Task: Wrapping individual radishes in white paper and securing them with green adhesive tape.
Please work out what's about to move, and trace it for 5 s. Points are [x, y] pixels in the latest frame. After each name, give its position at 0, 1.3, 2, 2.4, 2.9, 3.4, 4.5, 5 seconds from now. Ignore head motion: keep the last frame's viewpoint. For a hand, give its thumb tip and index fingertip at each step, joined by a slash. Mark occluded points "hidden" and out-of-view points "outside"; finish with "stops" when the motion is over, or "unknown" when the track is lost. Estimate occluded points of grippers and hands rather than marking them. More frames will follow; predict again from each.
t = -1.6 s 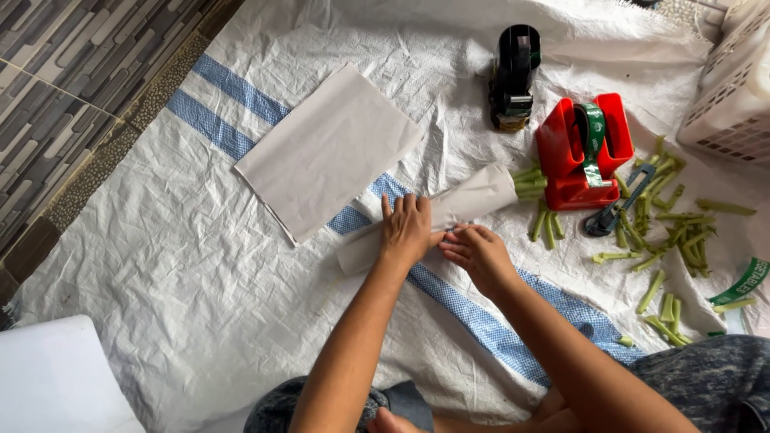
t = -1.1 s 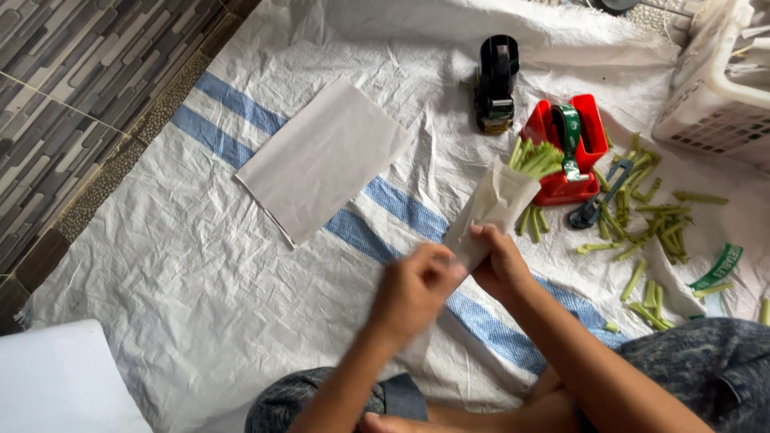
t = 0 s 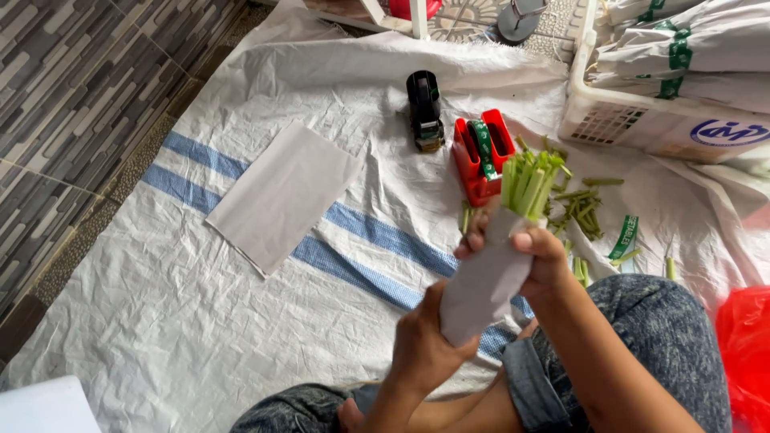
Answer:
paper-wrapped radish with green stalks: [481, 281] [586, 262] [535, 309] [550, 334] [467, 239] [505, 242] [498, 227] [504, 229]
left hand: [474, 335]/[454, 285] [481, 271]/[459, 273] [494, 264]/[531, 305] [507, 363]/[554, 368] [501, 258]/[463, 223] [491, 274]/[502, 252] [491, 293]/[459, 278] [481, 344]/[512, 307]
right hand: [517, 242]/[486, 224] [690, 238]/[668, 214] [638, 257]/[610, 244] [638, 290]/[612, 278] [522, 216]/[496, 191] [525, 217]/[476, 217] [468, 254]/[488, 211] [507, 240]/[472, 235]

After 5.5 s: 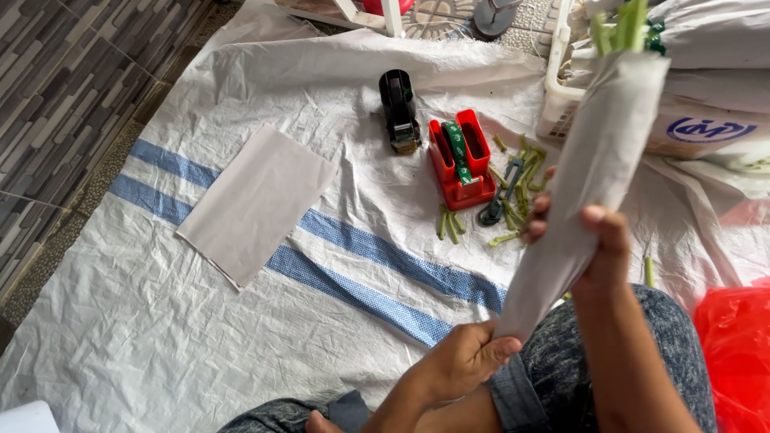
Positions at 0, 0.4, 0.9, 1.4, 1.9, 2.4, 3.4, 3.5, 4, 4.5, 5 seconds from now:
paper-wrapped radish with green stalks: [577, 198] [544, 179] [502, 186] [503, 193] [550, 261] [551, 286] [646, 262] [690, 239] [621, 233] [555, 222] [553, 212]
strip of green printed tape: [460, 156] [460, 156] [454, 149] [453, 158] [472, 188] [491, 201] [504, 190] [503, 188] [464, 185] [440, 207] [442, 211]
left hand: [514, 344]/[507, 364] [433, 368]/[454, 357] [480, 210]/[486, 202] [473, 207]/[483, 204] [468, 204]/[474, 197] [493, 267]/[502, 268] [504, 266]/[507, 272] [500, 265]/[503, 270] [469, 243]/[476, 246] [477, 269]/[484, 274] [472, 278]/[479, 282]
right hand: [584, 210]/[548, 170] [547, 163]/[521, 146] [491, 181]/[490, 183] [496, 176]/[490, 192] [554, 244]/[516, 237] [551, 256]/[519, 278] [642, 260]/[592, 236] [676, 265]/[650, 210] [603, 256]/[570, 212] [551, 246]/[510, 204] [554, 237]/[514, 192]

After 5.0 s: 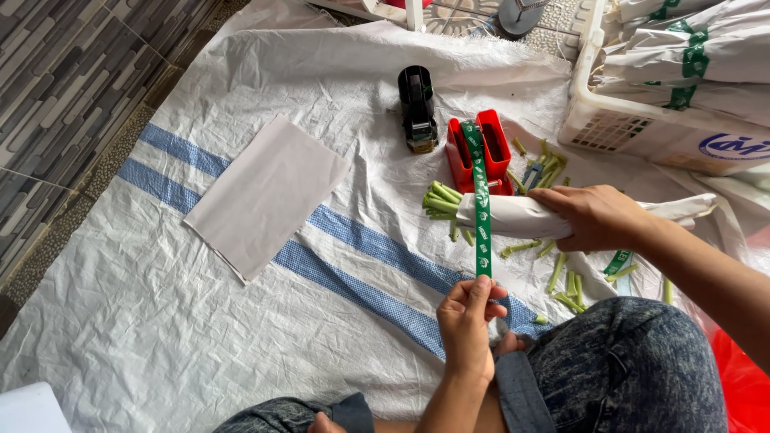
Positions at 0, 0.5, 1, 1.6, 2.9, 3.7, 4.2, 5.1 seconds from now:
paper-wrapped radish with green stalks: [568, 216] [566, 221] [564, 228] [581, 245] [602, 270] [628, 397] [630, 395] [580, 411]
strip of green printed tape: [482, 223] [480, 208] [482, 213] [495, 221] [501, 248] [510, 394] [547, 334] [514, 309]
left hand: [484, 282]/[491, 286] [478, 233]/[478, 236] [487, 242]/[487, 233] [479, 210]/[481, 219] [498, 207]/[494, 204] [485, 355]/[503, 338] [504, 371]/[505, 367] [498, 327]/[491, 360]
right hand: [567, 242]/[528, 194] [566, 245]/[527, 195] [566, 253]/[528, 205] [583, 271]/[541, 225] [588, 289]/[554, 247] outside/[581, 346] outside/[599, 364] [569, 425]/[541, 356]

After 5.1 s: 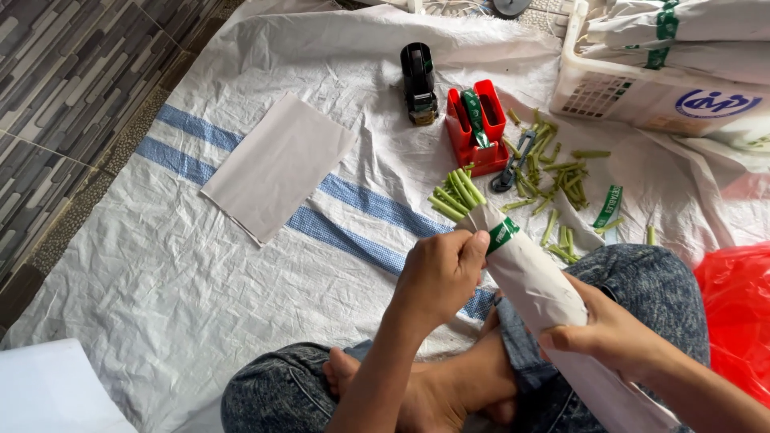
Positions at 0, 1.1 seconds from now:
paper-wrapped radish with green stalks: [559, 315] [520, 203]
strip of green printed tape: [500, 235] [558, 142]
left hand: [485, 236]/[479, 270] [510, 282]/[489, 257]
right hand: [552, 337]/[528, 288] [537, 193]/[503, 177]

